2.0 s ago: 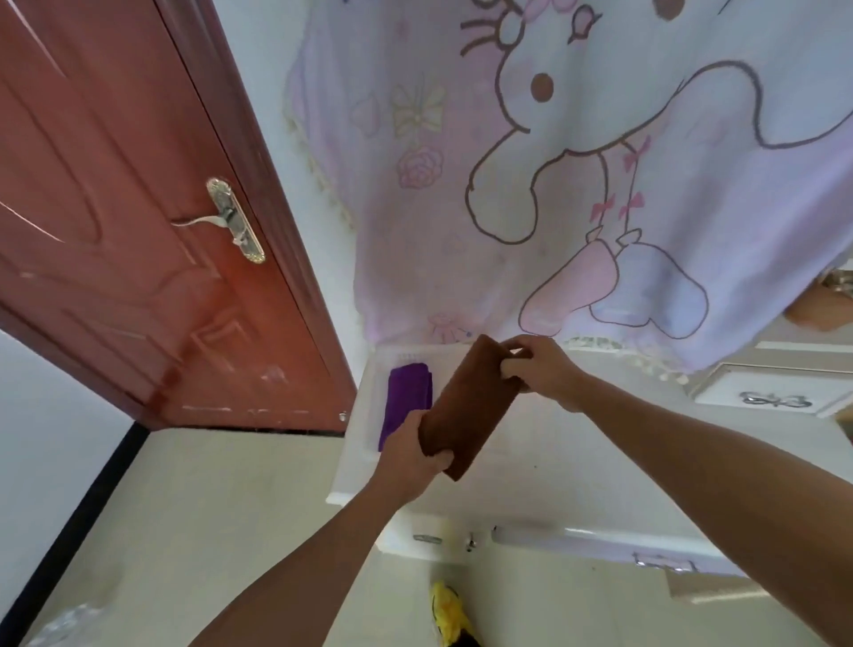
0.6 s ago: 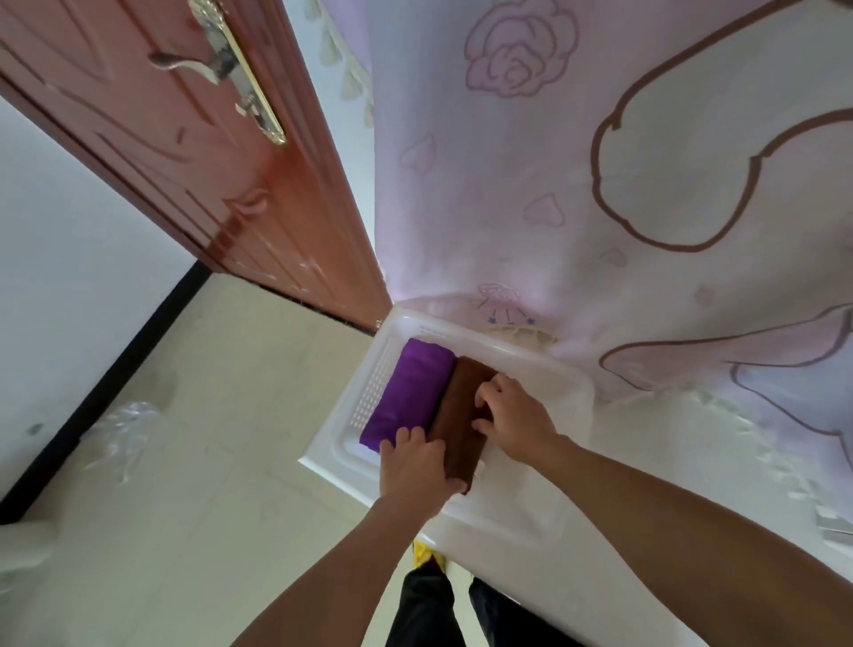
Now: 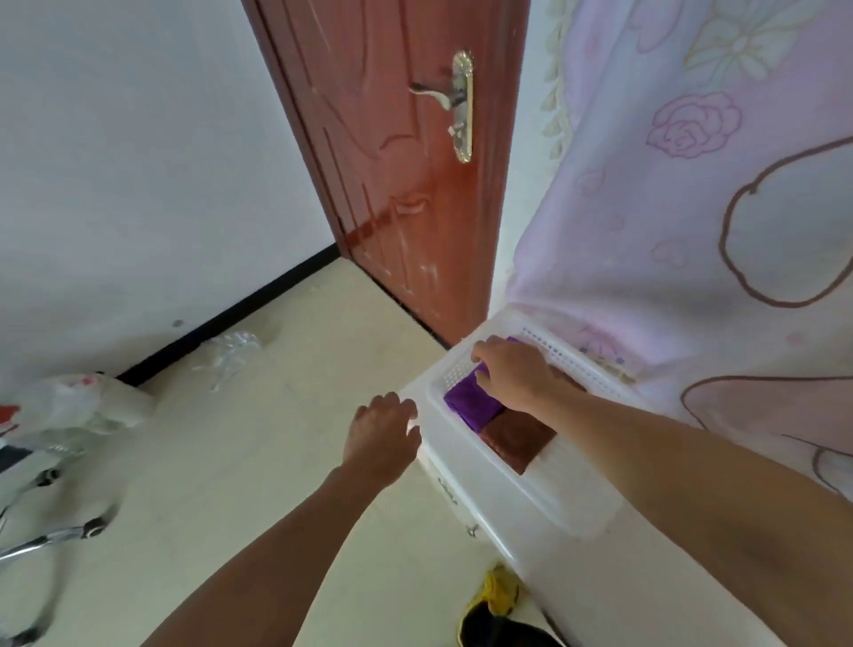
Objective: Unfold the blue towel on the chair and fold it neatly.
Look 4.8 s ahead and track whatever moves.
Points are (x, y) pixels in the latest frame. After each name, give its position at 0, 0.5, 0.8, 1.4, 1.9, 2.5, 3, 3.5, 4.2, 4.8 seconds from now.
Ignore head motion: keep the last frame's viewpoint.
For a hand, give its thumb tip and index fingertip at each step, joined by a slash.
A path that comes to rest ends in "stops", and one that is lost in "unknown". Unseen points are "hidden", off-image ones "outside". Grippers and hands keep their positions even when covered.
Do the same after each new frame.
left hand: (417, 423)/(415, 412) outside outside unknown
right hand: (477, 365)/(476, 357) outside outside unknown

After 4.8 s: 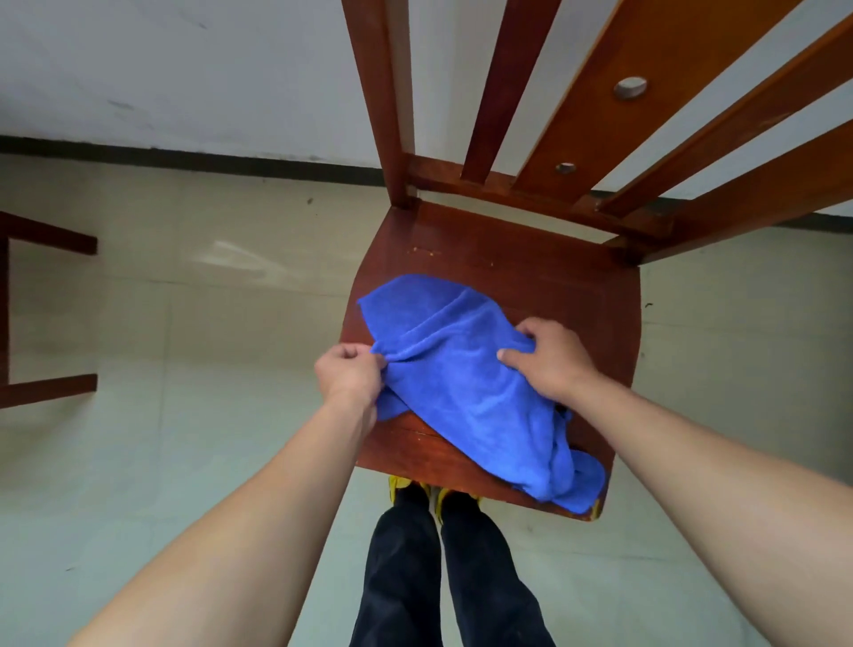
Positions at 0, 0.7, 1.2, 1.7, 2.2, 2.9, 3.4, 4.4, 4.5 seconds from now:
blue towel: (467, 387) (469, 403) (494, 358) (516, 352) (517, 362) (469, 378) (488, 345) (486, 332) (482, 332)
left hand: (380, 367)/(373, 356) (400, 375)/(396, 359) (396, 263)/(377, 285) (421, 287)/(402, 267) (474, 376)/(454, 391) (433, 311)/(412, 314) (426, 300)/(402, 282) (390, 238)/(371, 256) (389, 282)/(373, 315)
right hand: (498, 352)/(512, 343) (494, 353)/(508, 331) (554, 253)/(562, 263) (638, 294)/(643, 291) (562, 405)/(571, 404) (567, 336)/(580, 336) (602, 290)/(616, 307) (585, 349)/(587, 360) (552, 384)/(557, 386)

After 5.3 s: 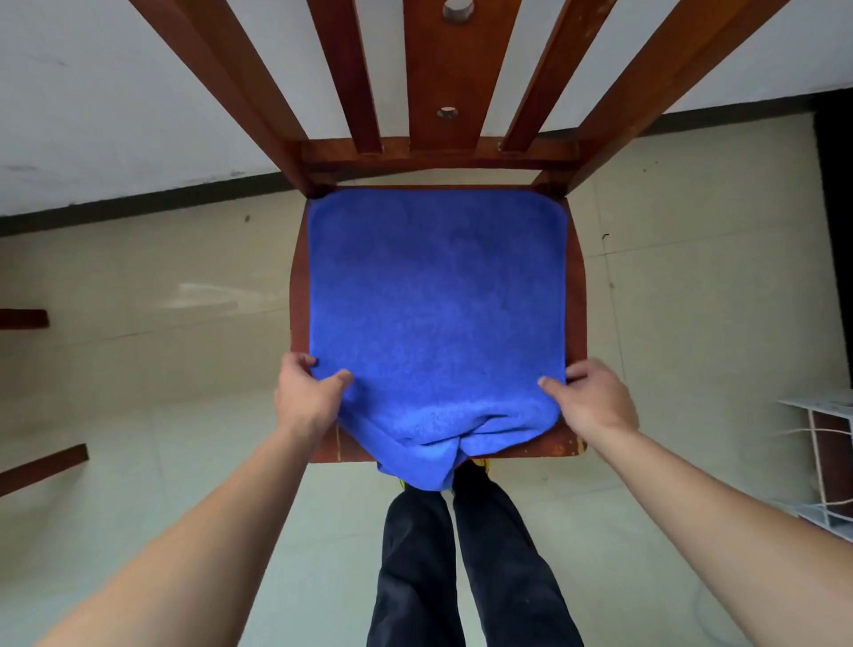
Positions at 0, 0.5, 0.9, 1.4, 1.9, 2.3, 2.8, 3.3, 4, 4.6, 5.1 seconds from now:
blue towel: (437, 327) (432, 332) (435, 332) (432, 326) (432, 318) (434, 338) (433, 322) (433, 309) (442, 376) (462, 613) (473, 634)
left hand: (346, 374)/(320, 365) (324, 328)/(303, 329) (382, 439)/(373, 462) (356, 347)/(334, 354) (403, 442)/(379, 457) (391, 430)/(369, 444) (330, 332)/(325, 337) (356, 401)/(335, 410) (296, 477)/(285, 483) outside outside
right hand: (544, 376)/(563, 379) (538, 307)/(540, 267) (505, 445)/(513, 453) (534, 335)/(541, 341) (491, 442)/(523, 456) (521, 412)/(508, 409) (537, 323)/(546, 325) (528, 390)/(536, 391) (617, 450)/(641, 458) outside outside

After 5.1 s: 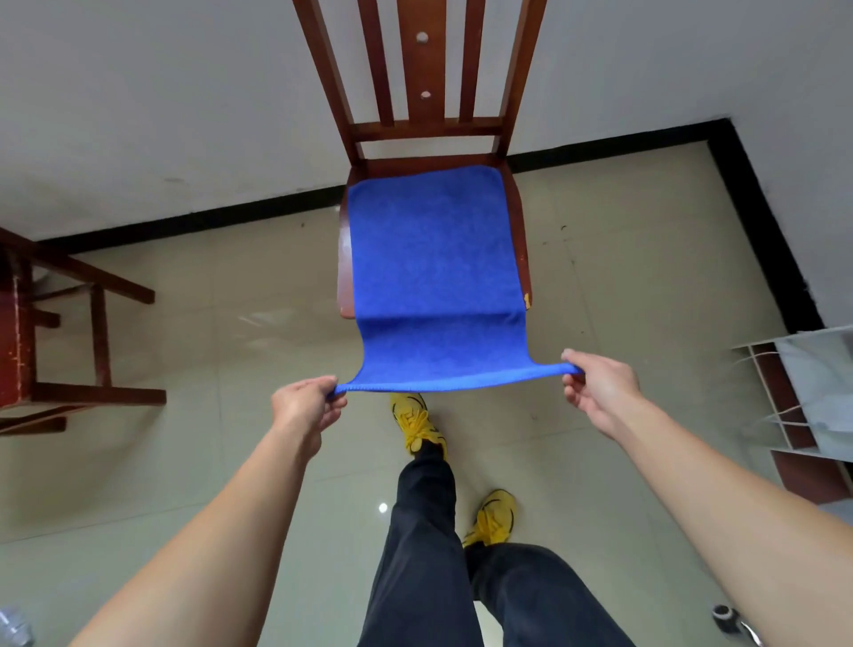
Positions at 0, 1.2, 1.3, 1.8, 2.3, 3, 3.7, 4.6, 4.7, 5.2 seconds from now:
blue towel: (437, 287) (434, 243) (435, 245) (434, 241) (432, 237) (429, 224) (433, 250) stops
left hand: (334, 383)/(337, 384) (352, 178)/(356, 179) (355, 178)/(357, 179) (349, 174)/(348, 184) (372, 265)/(357, 276) (378, 235)/(363, 238) (360, 316)/(354, 322) (356, 255)/(352, 255) (358, 230)/(357, 230) (376, 204)/(371, 188)
right hand: (562, 357)/(563, 358) (502, 154)/(497, 167) (503, 156)/(500, 169) (495, 149)/(503, 160) (503, 246)/(514, 251) (492, 218)/(502, 225) (519, 293)/(524, 293) (516, 239)/(517, 239) (505, 211)/(504, 211) (498, 168)/(499, 170)

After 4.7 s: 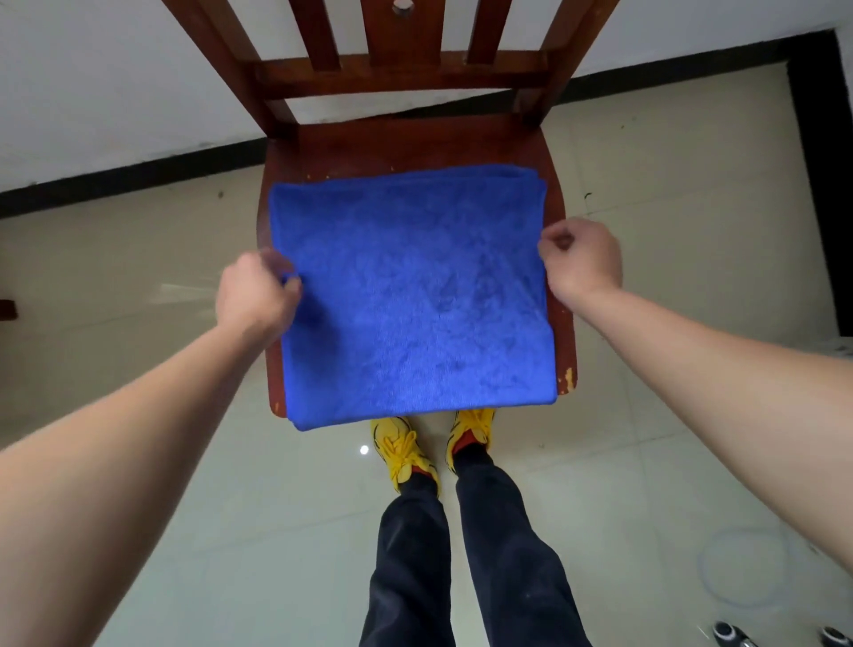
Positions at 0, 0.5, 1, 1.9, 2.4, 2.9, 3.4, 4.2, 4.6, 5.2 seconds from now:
blue towel: (414, 295) (420, 290) (415, 289) (414, 287) (417, 286) (419, 282) (417, 277) (420, 306) (423, 341) (417, 275)
left hand: (292, 276)/(291, 269) (321, 216)/(310, 182) (301, 191)/(291, 193) (340, 236)/(321, 214) (336, 261)/(329, 235) (335, 277)/(328, 245) (328, 288)/(312, 271) (337, 416)/(331, 415) (290, 455)/(281, 464) (261, 237)/(273, 239)
right hand: (546, 238)/(542, 233) (539, 159)/(539, 161) (540, 150)/(539, 153) (528, 184)/(541, 194) (546, 222)/(546, 216) (487, 168)/(500, 167) (541, 192)/(557, 187) (551, 410)/(575, 416) (568, 430)/(596, 429) (561, 210)/(562, 215)

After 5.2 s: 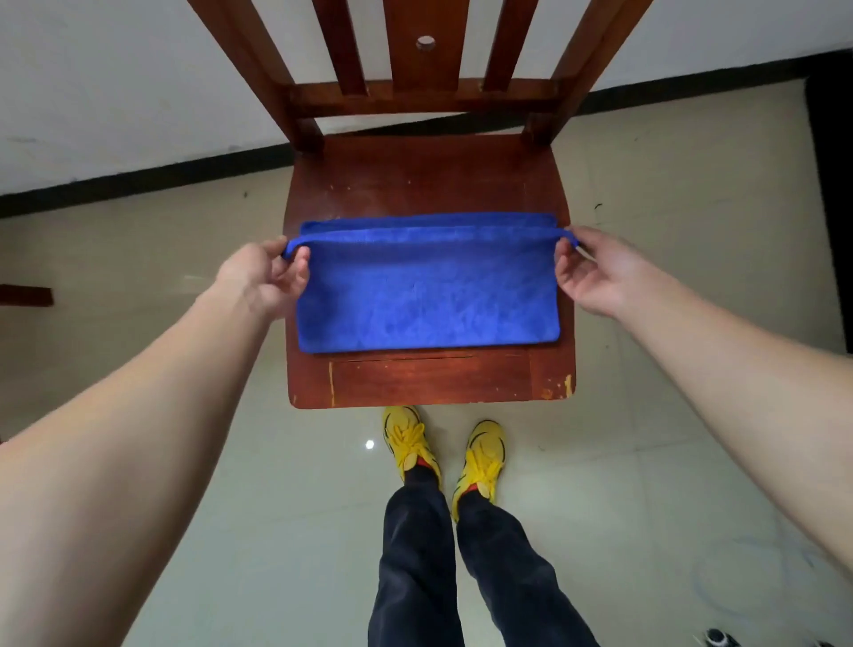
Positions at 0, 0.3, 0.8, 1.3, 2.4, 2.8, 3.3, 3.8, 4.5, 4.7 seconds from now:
blue towel: (428, 283) (426, 275) (431, 273) (428, 282) (413, 273) (408, 280) (407, 284) (407, 284) (407, 283) (416, 285)
left hand: (287, 244)/(299, 246) (294, 229)/(303, 234) (363, 265)/(355, 222) (360, 341)/(354, 308) (310, 330)/(301, 328) (263, 347)/(265, 333) (330, 247)/(326, 253) (352, 252)/(350, 241) (371, 262)/(367, 228) (371, 268)/(367, 242)
right hand: (564, 228)/(564, 233) (554, 196)/(550, 195) (509, 220)/(510, 211) (528, 311)/(530, 318) (398, 282)/(410, 254) (362, 281)/(372, 264) (396, 265)/(406, 270) (460, 297)/(469, 282) (435, 280)/(470, 266) (444, 316)/(460, 312)

